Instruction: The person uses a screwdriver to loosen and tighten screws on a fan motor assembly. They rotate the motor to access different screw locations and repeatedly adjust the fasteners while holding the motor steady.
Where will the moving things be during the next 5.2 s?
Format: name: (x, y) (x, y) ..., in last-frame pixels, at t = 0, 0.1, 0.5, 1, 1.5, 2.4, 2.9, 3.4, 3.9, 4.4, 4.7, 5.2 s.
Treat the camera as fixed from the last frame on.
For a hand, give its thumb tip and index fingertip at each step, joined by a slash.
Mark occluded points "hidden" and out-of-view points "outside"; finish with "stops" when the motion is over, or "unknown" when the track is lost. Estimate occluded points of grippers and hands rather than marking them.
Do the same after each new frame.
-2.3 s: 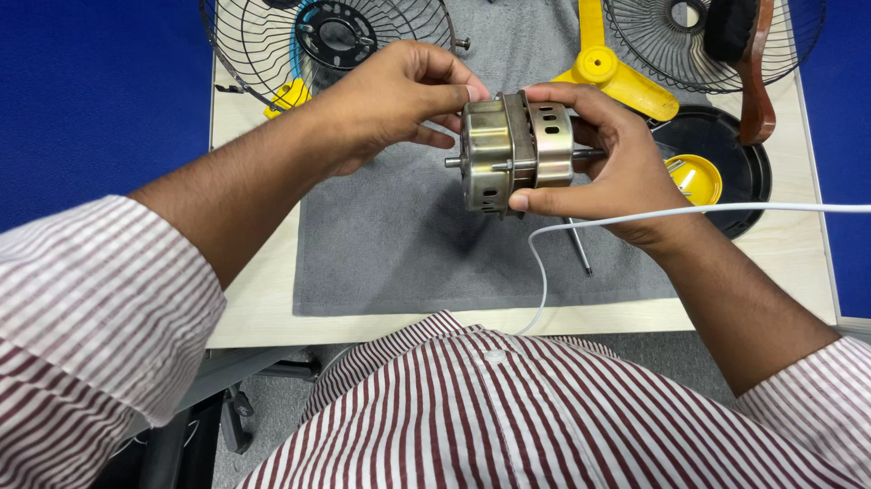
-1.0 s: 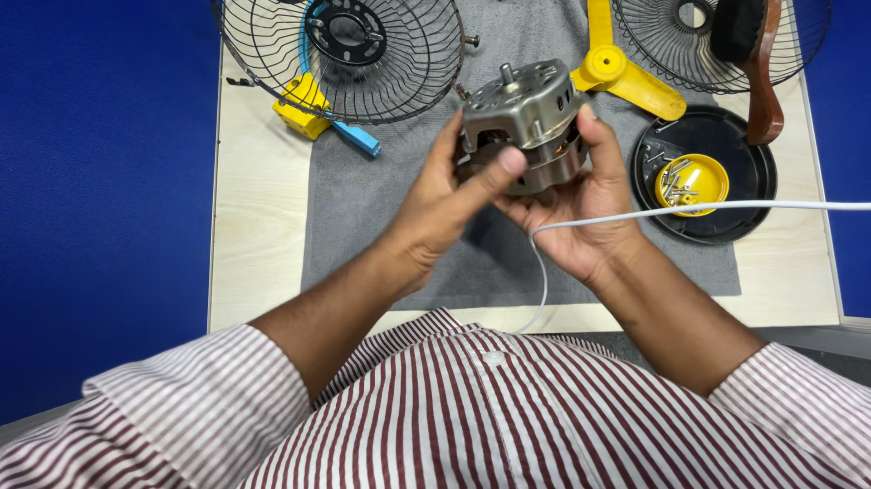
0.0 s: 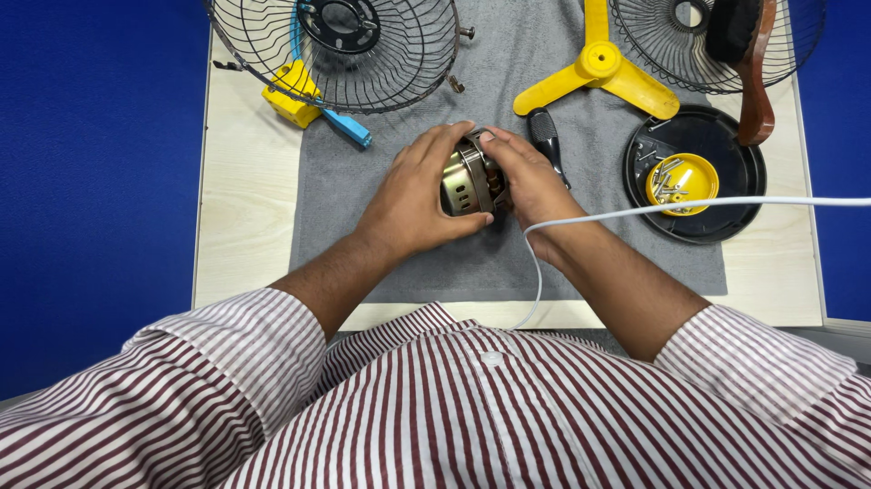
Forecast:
metal fan motor: (472, 177) (470, 178) (469, 180) (466, 176) (466, 187) (464, 176) (459, 182) (462, 179) (464, 160) (436, 173) (439, 169) (434, 154)
black-handled screwdriver: (555, 163) (555, 163) (555, 163) (555, 163) (555, 163) (555, 163) (555, 163) (555, 163) (542, 183) (544, 24) (494, 46) (493, 40)
left hand: (486, 223)/(468, 118) (485, 226)/(470, 119) (480, 226)/(470, 131) (474, 222)/(469, 129) (469, 230)/(473, 136) (465, 224)/(469, 132) (464, 209)/(446, 126) (468, 218)/(433, 142) (469, 204)/(448, 117) (423, 210)/(444, 127) (424, 188)/(447, 98) (423, 162)/(441, 105)
right hand: (485, 138)/(468, 132) (484, 144)/(474, 135) (483, 150)/(480, 129) (482, 147)/(480, 125) (481, 145)/(484, 124) (482, 155)/(486, 121) (475, 169)/(482, 152) (496, 163)/(501, 156) (521, 166)/(549, 131) outside outside outside

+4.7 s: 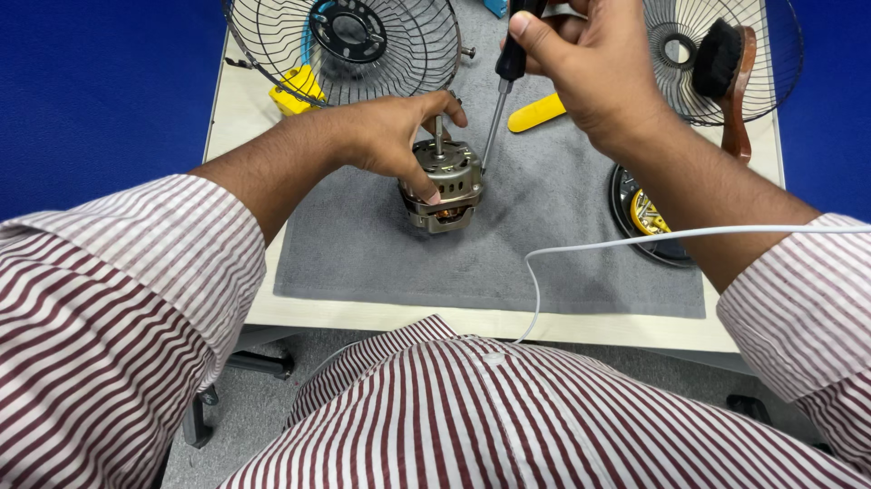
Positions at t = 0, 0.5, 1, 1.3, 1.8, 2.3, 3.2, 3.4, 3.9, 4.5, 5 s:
metal fan motor: (442, 186) (439, 172) (440, 173) (450, 166) (462, 159) (463, 166) (471, 158) stops
black-handled screwdriver: (508, 75) (506, 69) (511, 71) (540, 76) (596, 116) (583, 133) (584, 144) (584, 148) (586, 153) stops
left hand: (427, 204)/(454, 119) (428, 178)/(447, 125) (432, 170)/(446, 127) (456, 150)/(463, 112) (468, 125)/(495, 132) (475, 132)/(501, 142) (476, 211)/(467, 106) (473, 214)/(470, 109) (474, 215)/(475, 110) stops
right hand: (519, 18)/outside (524, 9)/outside (531, 9)/outside (568, 23)/outside (630, 92)/(695, 53) (616, 114)/(683, 86) (616, 129)/(680, 108) (617, 135)/(679, 114) (620, 141)/(685, 127) (622, 144)/(683, 131) (624, 138)/(675, 127)

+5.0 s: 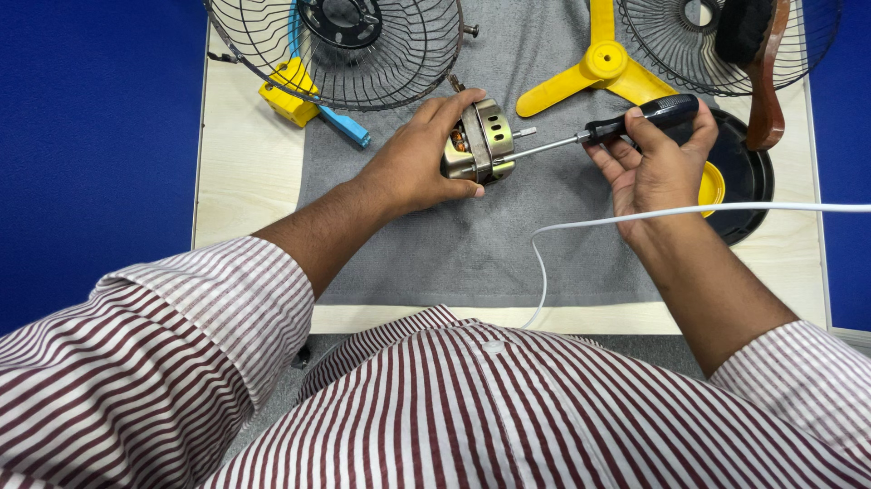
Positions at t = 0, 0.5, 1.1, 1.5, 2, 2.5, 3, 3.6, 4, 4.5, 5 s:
metal fan motor: (478, 143) (476, 144) (476, 145) (472, 148) (475, 144) (468, 147) (464, 147) (462, 145) (461, 147) (454, 144) (449, 144)
black-handled screwdriver: (595, 133) (591, 131) (590, 140) (586, 142) (591, 144) (591, 142) (587, 144) (583, 140) (582, 139) (576, 142) (571, 143)
left hand: (479, 198)/(482, 90) (476, 199)/(483, 93) (475, 202)/(486, 93) (471, 205)/(482, 98) (476, 198)/(483, 89) (442, 174)/(428, 171) (456, 172)/(462, 191) (453, 183)/(458, 188) (450, 173)/(457, 191) (446, 167)/(451, 190) (437, 176)/(446, 190)
right hand: (633, 113)/(688, 99) (666, 95)/(662, 96) (654, 91)/(656, 141) (648, 103)/(640, 118) (653, 148)/(639, 131) (646, 106)/(647, 100) (644, 131)/(634, 110) (642, 128)/(636, 105) (641, 115)/(636, 103) (630, 110)/(630, 138) (628, 123)/(626, 129)

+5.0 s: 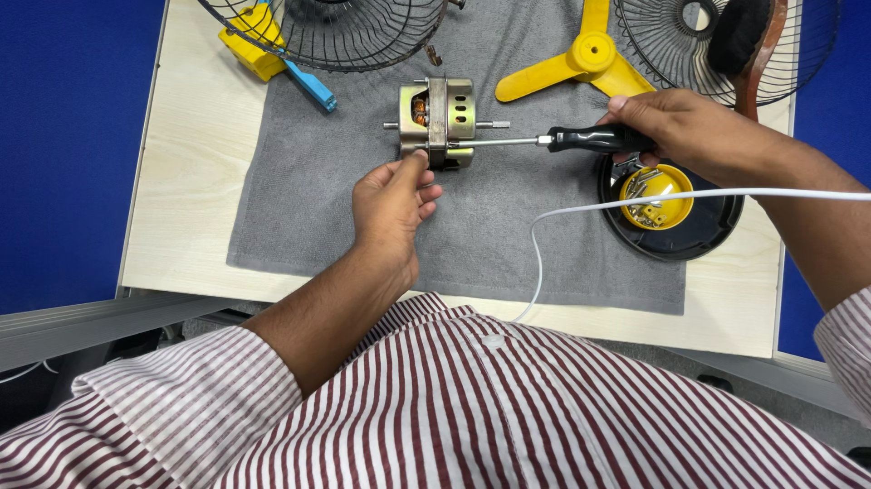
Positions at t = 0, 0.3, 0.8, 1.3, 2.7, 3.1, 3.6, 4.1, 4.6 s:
left hand: (422, 155)/(429, 171) (426, 153)/(432, 172) (429, 150)/(433, 178) (428, 153)/(430, 185) (427, 141)/(422, 185) (424, 147)/(421, 183) (429, 146)/(419, 192) (434, 156)/(408, 189) (433, 149)/(422, 169)
right hand: (612, 123)/(609, 131) (604, 172)/(597, 143) (591, 160)/(580, 136) (596, 168)/(588, 131) (587, 167)/(589, 126) (586, 164)/(585, 127) (583, 153)/(589, 132) (585, 145)/(589, 137) (582, 162)/(583, 123)

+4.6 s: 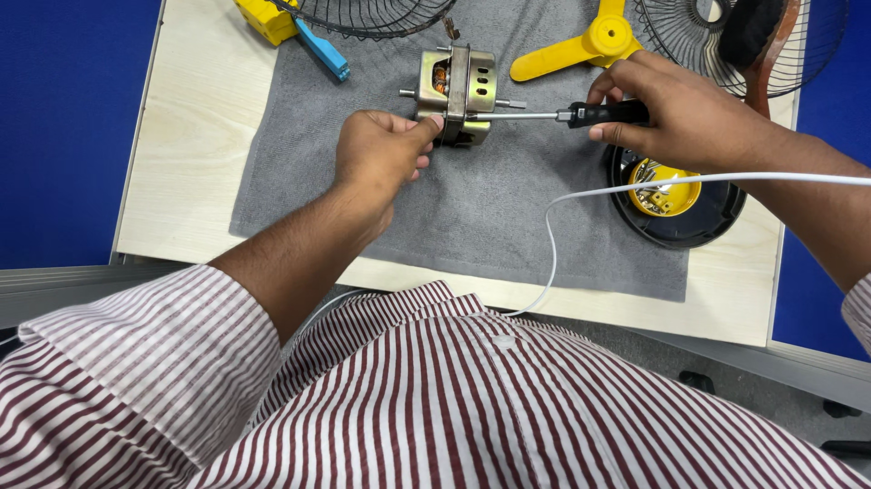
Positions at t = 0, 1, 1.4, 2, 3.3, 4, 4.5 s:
metal fan motor: (456, 96) (452, 95) (449, 91) (452, 91) (453, 83) stops
left hand: (439, 120)/(426, 141) (434, 113)/(428, 139) (431, 108)/(427, 140) (430, 103)/(393, 108) (433, 100)/(431, 36) (429, 106)/(423, 35) (430, 97)/(422, 35)

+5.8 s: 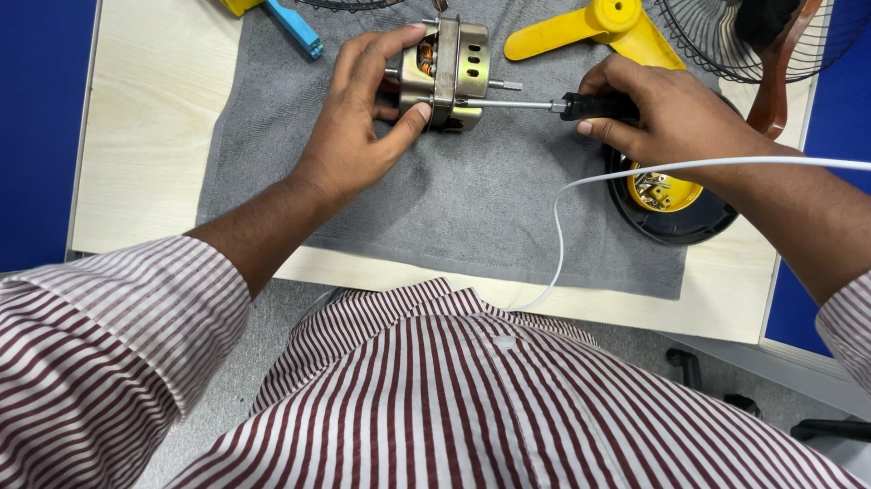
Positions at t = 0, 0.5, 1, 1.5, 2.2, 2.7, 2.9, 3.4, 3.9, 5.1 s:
metal fan motor: (444, 76) (450, 77) (464, 83) (484, 68) (490, 35) (479, 76) (481, 63) (487, 68) stops
black-handled screwdriver: (566, 106) (570, 113) (578, 119) (587, 100) (633, 34) stops
left hand: (423, 114)/(419, 31) (429, 110)/(426, 33) (450, 122)/(446, 19) (468, 103)/(459, 14) (506, 66)/outside (483, 57)/(431, 29) (486, 48)/outside (489, 60)/(488, 15) (491, 69)/(487, 21) (487, 69)/(484, 21)
right hand: (581, 135)/(590, 96) (583, 141)/(591, 99) (586, 143)/(589, 106) (587, 124)/(574, 102) (556, 94)/(588, 58) (524, 93)/(523, 93) (526, 81)/(520, 82) (523, 70)/(518, 75) stops

